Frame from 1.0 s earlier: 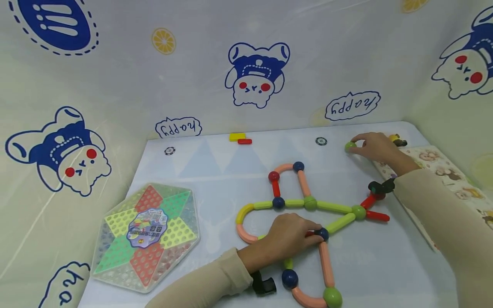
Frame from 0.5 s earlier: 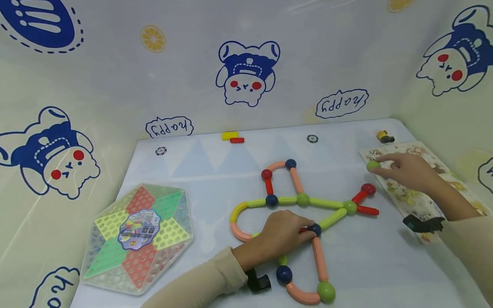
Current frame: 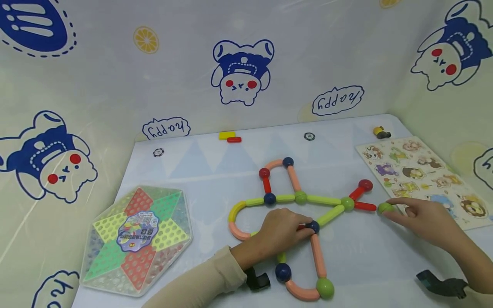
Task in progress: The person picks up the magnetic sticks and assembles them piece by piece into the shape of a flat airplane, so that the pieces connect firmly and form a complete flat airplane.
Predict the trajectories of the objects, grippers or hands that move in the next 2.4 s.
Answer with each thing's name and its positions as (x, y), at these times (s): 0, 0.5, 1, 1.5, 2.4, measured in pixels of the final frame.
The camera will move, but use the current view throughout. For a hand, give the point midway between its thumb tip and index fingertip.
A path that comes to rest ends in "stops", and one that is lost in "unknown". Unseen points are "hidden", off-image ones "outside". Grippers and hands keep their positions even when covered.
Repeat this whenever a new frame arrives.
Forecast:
short red magnetic stick: (234, 139) (234, 139) (238, 140) (301, 149) hidden
left hand: (314, 229) (276, 176) (234, 140) (298, 152) unknown

